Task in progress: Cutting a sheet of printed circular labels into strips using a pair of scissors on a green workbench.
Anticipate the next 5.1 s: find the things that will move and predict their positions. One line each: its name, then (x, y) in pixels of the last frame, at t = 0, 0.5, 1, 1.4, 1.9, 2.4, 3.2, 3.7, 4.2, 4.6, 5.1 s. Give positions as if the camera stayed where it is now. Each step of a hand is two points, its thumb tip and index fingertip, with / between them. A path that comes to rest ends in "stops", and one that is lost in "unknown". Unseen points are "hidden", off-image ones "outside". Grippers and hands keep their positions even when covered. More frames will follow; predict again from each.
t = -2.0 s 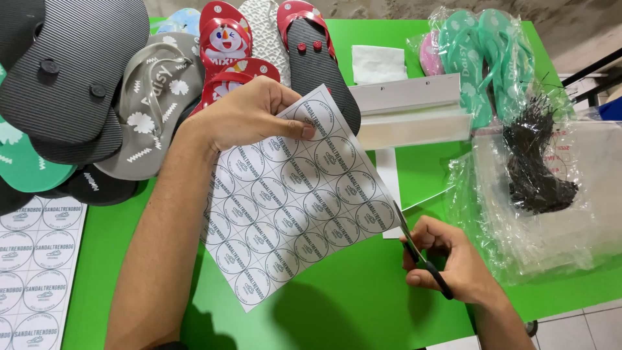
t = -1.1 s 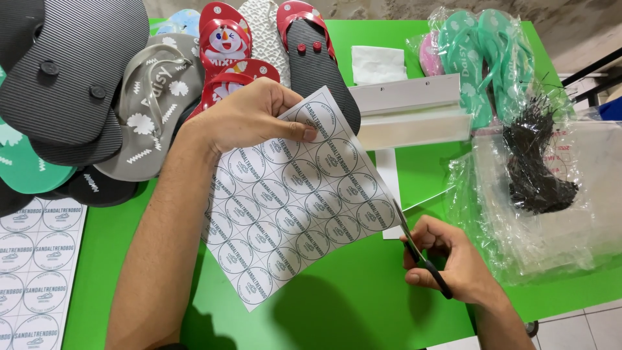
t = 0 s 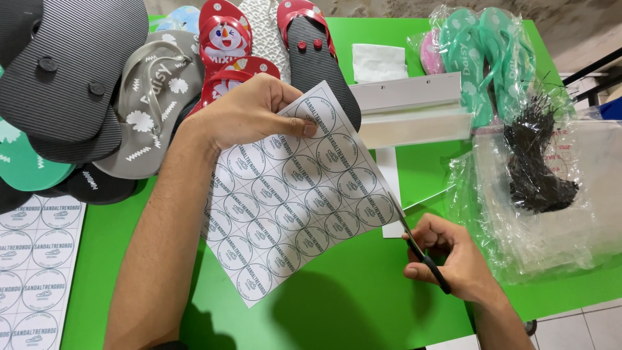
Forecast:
sheet of printed circular labels: (290, 194) (292, 192) (292, 191) (292, 191) (297, 190) (296, 196) (309, 216) stops
left hand: (318, 136)/(329, 128) (318, 130)/(329, 122) (319, 129)/(329, 122) (317, 129)/(327, 121) (319, 127)/(332, 119) (317, 145)/(331, 129) (340, 168)/(356, 148) stops
right hand: (405, 272)/(415, 252) (408, 265)/(425, 252) (410, 267)/(425, 252) (410, 264)/(423, 250) (412, 265)/(425, 247) (408, 269)/(428, 254) (409, 272)/(427, 254) (412, 269)/(429, 254) stops

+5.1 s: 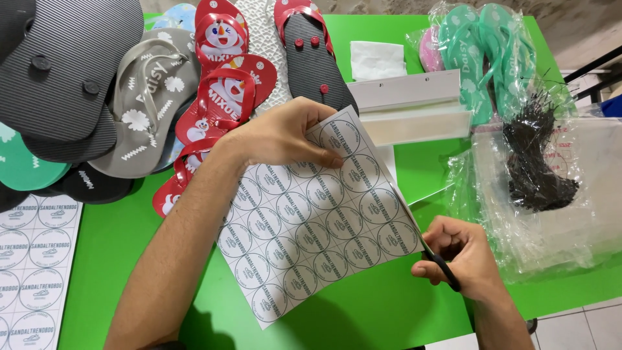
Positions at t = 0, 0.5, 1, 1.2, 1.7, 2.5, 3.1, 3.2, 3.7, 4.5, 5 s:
sheet of printed circular labels: (310, 217) (318, 225) (319, 224) (319, 223) (322, 226) (328, 237) (331, 236) (331, 236) (335, 245) (336, 245) (341, 252)
left hand: (340, 167)/(355, 147) (350, 177)/(364, 154) (351, 174)/(364, 152) (351, 173)/(365, 152) (356, 176)/(366, 157) (366, 187)/(374, 173) (366, 188)/(375, 173) (366, 188)/(377, 173) (371, 197)/(377, 183) (370, 198)/(376, 184) (379, 208)/(387, 195)

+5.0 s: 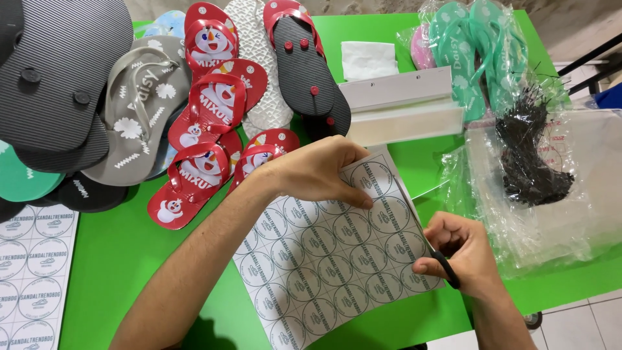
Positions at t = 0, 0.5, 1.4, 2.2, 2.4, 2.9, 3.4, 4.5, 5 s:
sheet of printed circular labels: (334, 254) (336, 254) (335, 259) (337, 262) (337, 262) (338, 263) (338, 266) (340, 271) (340, 272)
left hand: (371, 209)/(379, 195) (371, 209)/(379, 195) (374, 216)/(379, 204) (378, 221)/(379, 209) (379, 221)/(381, 211) (379, 221)/(380, 209) (380, 227)/(384, 214) (382, 231)/(380, 219) (382, 232)/(382, 220)

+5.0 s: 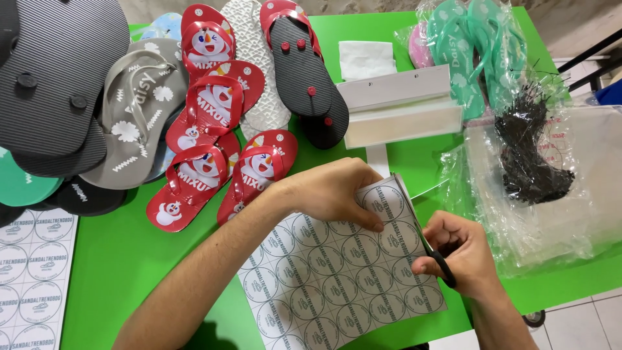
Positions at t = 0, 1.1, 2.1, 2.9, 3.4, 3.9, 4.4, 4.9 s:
sheet of printed circular labels: (338, 272) (325, 289) (340, 235) (288, 208) (310, 221) (327, 164) (332, 193) (336, 212)
black-handled scissors: (426, 242) (439, 223) (493, 206) (423, 228) (407, 238) (430, 213) (436, 210) (443, 234)
left hand: (380, 232)/(381, 220) (387, 256)/(368, 241) (308, 193)/(308, 181) (311, 141)/(272, 136) (342, 160)/(310, 149) (397, 227)/(398, 229) (419, 313)/(422, 279) (393, 309)/(392, 250)
right hand: (416, 268)/(433, 248) (405, 248)/(427, 226) (445, 213)/(472, 200) (402, 253)/(413, 226) (389, 258)/(401, 228) (401, 234)/(417, 215) (406, 241)/(420, 216) (407, 265)/(423, 236)

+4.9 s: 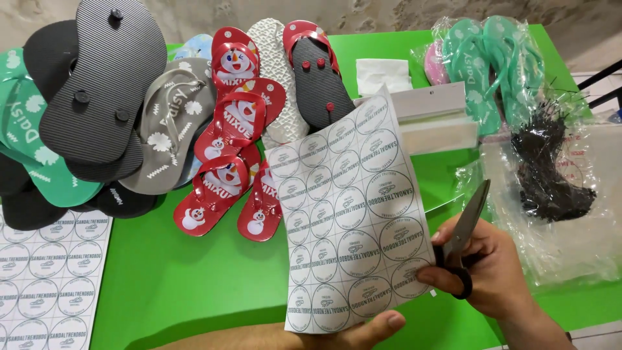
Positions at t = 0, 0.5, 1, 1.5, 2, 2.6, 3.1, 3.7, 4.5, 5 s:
sheet of printed circular labels: (350, 219) (282, 169) (289, 164) (282, 162) (285, 166) stops
black-handled scissors: (456, 245) (427, 208) (410, 220) (396, 232) stops
left hand: (403, 313)/(404, 257) (359, 221)/(381, 227) (352, 206)/(361, 201) (350, 209)/(356, 207) (352, 212)/(367, 214) stops
right hand: (419, 274)/(436, 246) (400, 236)/(411, 213) (394, 247)/(400, 228) (392, 257)/(389, 241) (391, 259)/(389, 243) (396, 259)/(390, 241) (395, 259)/(389, 243) stops

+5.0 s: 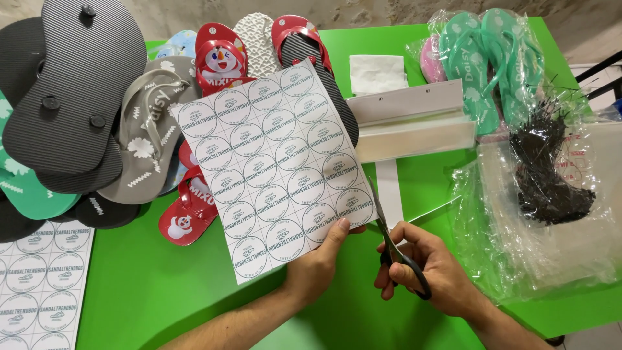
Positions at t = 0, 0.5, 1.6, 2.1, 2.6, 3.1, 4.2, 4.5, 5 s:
sheet of printed circular labels: (275, 172) (273, 175) (274, 178) (280, 182) (280, 181) (284, 183) (292, 187) (292, 187) (298, 190)
left hand: (345, 222)/(360, 225) (344, 221)/(361, 224) (347, 223)/(364, 230) (350, 228)/(370, 237) (352, 228)/(366, 230) (356, 232)/(370, 233) (362, 238)/(372, 237) (362, 238)/(374, 243) (366, 242)/(377, 241)
right hand: (390, 272)/(385, 255) (385, 273)/(390, 256) (385, 273)/(389, 255) (385, 271)/(391, 253) (385, 270)/(391, 253) (386, 267)/(390, 251) (387, 262)/(395, 251) (387, 265)/(395, 252) (390, 261)/(399, 249)

